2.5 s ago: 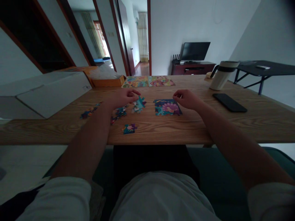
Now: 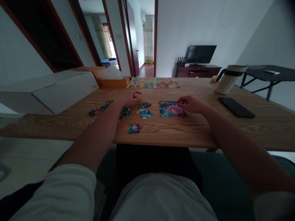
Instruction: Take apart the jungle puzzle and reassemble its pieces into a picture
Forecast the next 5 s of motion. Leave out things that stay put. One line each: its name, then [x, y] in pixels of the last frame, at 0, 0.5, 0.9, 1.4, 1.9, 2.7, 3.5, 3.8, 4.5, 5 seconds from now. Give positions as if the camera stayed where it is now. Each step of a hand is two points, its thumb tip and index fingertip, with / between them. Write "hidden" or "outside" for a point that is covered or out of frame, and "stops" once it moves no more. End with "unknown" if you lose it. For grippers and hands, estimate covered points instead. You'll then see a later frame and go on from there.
orange puzzle piece: [138, 101] [142, 101] [137, 100] [132, 98] stops
teal puzzle piece with white patch: hidden hidden [126, 112] [126, 112] [126, 112] [126, 112] [127, 110] [132, 113] [126, 115] [116, 119]
right hand: [177, 105]/[177, 106] [177, 106]/[177, 107] [177, 106]/[177, 107] [177, 107]/[176, 108] [161, 116]/[159, 107] [164, 117]/[163, 108] [171, 107]/[169, 101] [159, 118]/[155, 110] [151, 121]/[150, 118] [142, 113]/[141, 108]

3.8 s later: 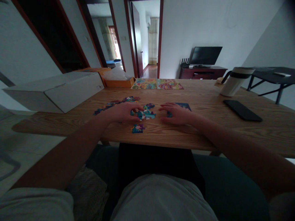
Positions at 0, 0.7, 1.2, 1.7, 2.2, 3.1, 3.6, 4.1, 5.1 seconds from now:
purple and teal puzzle piece: [138, 128] [138, 128] [138, 128] [138, 128] [142, 122] hidden hidden hidden hidden
white and pale green puzzle piece: [146, 110] [146, 110] [145, 110] [146, 110] [145, 111] [165, 127] [166, 130] stops
teal puzzle piece with white patch: [136, 113] [130, 114] [121, 118] [146, 141] [144, 127] [151, 119] [164, 121] stops
left hand: [140, 119]/[143, 111] [133, 118]/[134, 114] [122, 122]/[122, 117] [141, 147]/[144, 143] [141, 132]/[142, 130] [152, 122]/[152, 121] [163, 124]/[164, 124] [160, 125]/[166, 126] [159, 128]/[166, 127]
right hand: [162, 119]/[159, 110] [154, 121]/[153, 119] [145, 113]/[145, 108] [144, 115]/[145, 110] [147, 116]/[143, 110] [165, 127]/[164, 123] [175, 120]/[179, 120] [174, 123]/[176, 123] [171, 136]/[172, 129]

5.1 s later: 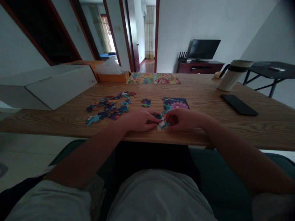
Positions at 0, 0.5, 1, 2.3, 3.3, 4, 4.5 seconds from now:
white and pale green puzzle piece: [162, 126] [161, 125] [158, 126] [124, 109] [121, 107] stops
left hand: [155, 125]/[162, 124] [156, 119]/[159, 119] [158, 121]/[160, 119] [123, 109]/[125, 109] [140, 124]/[143, 122] [126, 99]/[124, 92] [128, 95]/[126, 85]
right hand: [167, 132]/[169, 125] [167, 132]/[168, 124] [165, 134]/[164, 127] [165, 122]/[165, 122] [165, 127]/[164, 127] [164, 127]/[162, 126] [167, 114]/[166, 114]

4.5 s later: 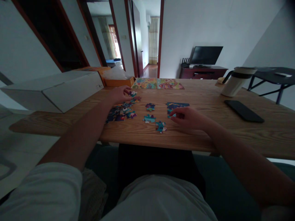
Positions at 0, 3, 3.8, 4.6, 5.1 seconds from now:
white and pale green puzzle piece: [126, 110] hidden [176, 125] [174, 127] [175, 128]
teal puzzle piece with white patch: [160, 127] [123, 124] [167, 127] stops
dark blue puzzle piece with white marks: [132, 95] hidden [151, 106] stops
left hand: [133, 100]/[131, 90] [119, 133]/[117, 125] [162, 132]/[168, 124] [161, 132]/[169, 129] [165, 131]/[171, 129]

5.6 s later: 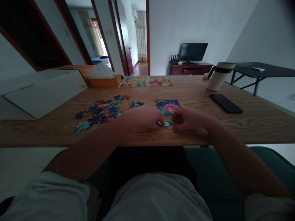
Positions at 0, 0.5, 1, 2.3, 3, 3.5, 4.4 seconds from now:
white and pale green puzzle piece: [168, 124] [168, 124] [168, 124] [158, 122] [159, 122] [159, 122] [154, 126]
turquoise puzzle piece: [136, 118] [136, 118] [136, 118] [136, 118] [137, 119] [135, 117] [153, 118]
teal puzzle piece with white patch: [160, 123] [159, 124] [160, 124] [145, 125] stops
left hand: [158, 128]/[163, 128] [157, 128]/[165, 128] [157, 128]/[166, 128] [141, 114]/[139, 108] [139, 125]/[143, 113] [137, 122]/[142, 110] [154, 123]/[156, 119]
right hand: [173, 130]/[175, 124] [174, 130]/[175, 123] [174, 130]/[174, 123] [164, 127]/[165, 122] [172, 114]/[172, 112] [163, 127]/[161, 120] [162, 127]/[162, 121]

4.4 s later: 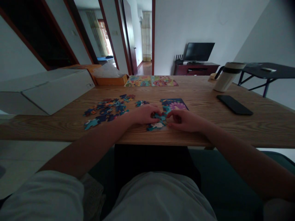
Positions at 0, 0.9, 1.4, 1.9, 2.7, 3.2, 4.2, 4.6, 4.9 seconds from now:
white and pale green puzzle piece: [159, 125] [161, 126] [162, 128] [166, 131] [167, 129] [166, 127] stops
turquoise puzzle piece: [160, 117] [161, 118] [165, 120] [169, 124] [170, 122] [169, 120] stops
teal puzzle piece with white patch: [151, 127] [154, 125] [157, 126] [160, 128] [162, 127] [162, 125] stops
left hand: [159, 121]/[162, 118] [157, 133]/[162, 122] [158, 135]/[164, 122] [162, 138]/[169, 125] [163, 136]/[168, 123] [163, 134]/[168, 121] [164, 120]/[164, 110] [161, 127]/[164, 113] [161, 131]/[165, 115]
right hand: [168, 126]/[167, 120] [169, 130]/[164, 123] [175, 114]/[173, 107] [184, 109]/[187, 107] [180, 113]/[183, 112] [180, 112]/[182, 111] [180, 112]/[182, 111] [181, 112]/[183, 110] [183, 108]/[184, 108]

